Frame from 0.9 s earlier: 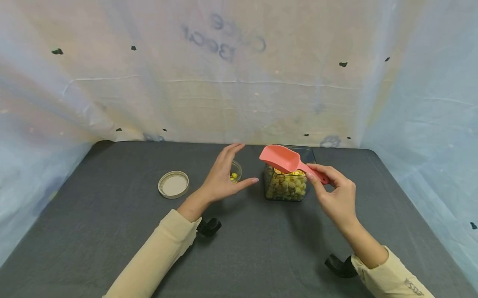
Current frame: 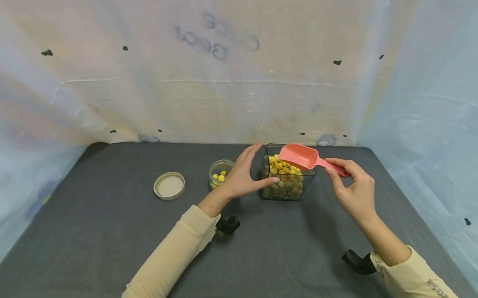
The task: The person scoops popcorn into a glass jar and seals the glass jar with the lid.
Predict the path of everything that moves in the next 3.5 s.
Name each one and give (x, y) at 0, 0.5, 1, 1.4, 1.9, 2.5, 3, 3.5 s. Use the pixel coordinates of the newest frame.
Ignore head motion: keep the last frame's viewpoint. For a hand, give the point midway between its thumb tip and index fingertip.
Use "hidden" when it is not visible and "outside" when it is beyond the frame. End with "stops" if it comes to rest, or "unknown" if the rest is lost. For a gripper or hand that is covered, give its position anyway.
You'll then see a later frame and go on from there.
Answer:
right hand: (324, 166) (327, 162) (327, 161) (326, 159) (324, 156) (320, 154) (318, 154) (314, 154)

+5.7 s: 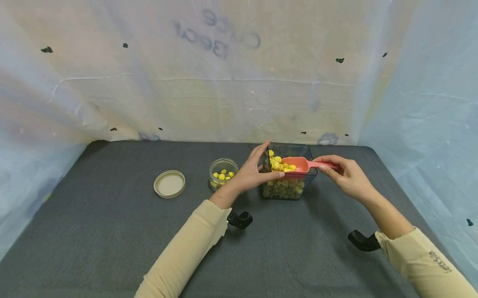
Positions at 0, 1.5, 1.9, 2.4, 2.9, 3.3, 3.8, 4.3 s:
pink plastic scoop: (303, 166) (303, 163) (303, 163) (299, 161) (299, 160) (300, 160) (296, 159) (290, 160)

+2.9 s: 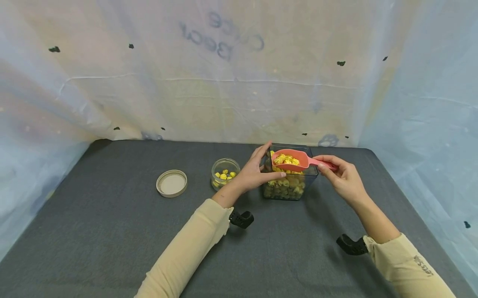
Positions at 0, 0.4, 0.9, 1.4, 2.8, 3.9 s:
pink plastic scoop: (300, 161) (302, 160) (297, 159) (291, 161) (261, 169) (255, 176)
left hand: (275, 156) (273, 157) (265, 159) (251, 161) (223, 168) (221, 171)
right hand: (313, 163) (315, 163) (312, 163) (306, 164) (275, 176) (266, 184)

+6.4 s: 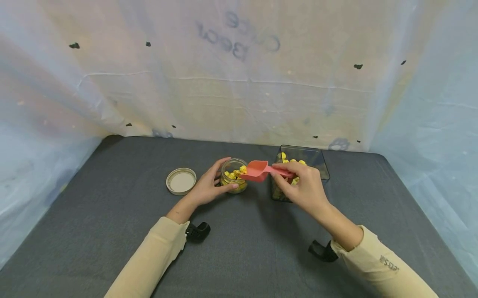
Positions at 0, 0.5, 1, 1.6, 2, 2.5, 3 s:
pink plastic scoop: (263, 171) (264, 176) (265, 180) (266, 180) (269, 179) (278, 172) (290, 165)
left hand: (231, 172) (231, 172) (230, 172) (231, 171) (229, 172) (237, 167) (248, 163)
right hand: (270, 172) (273, 184) (275, 190) (277, 189) (281, 187) (295, 183) (307, 176)

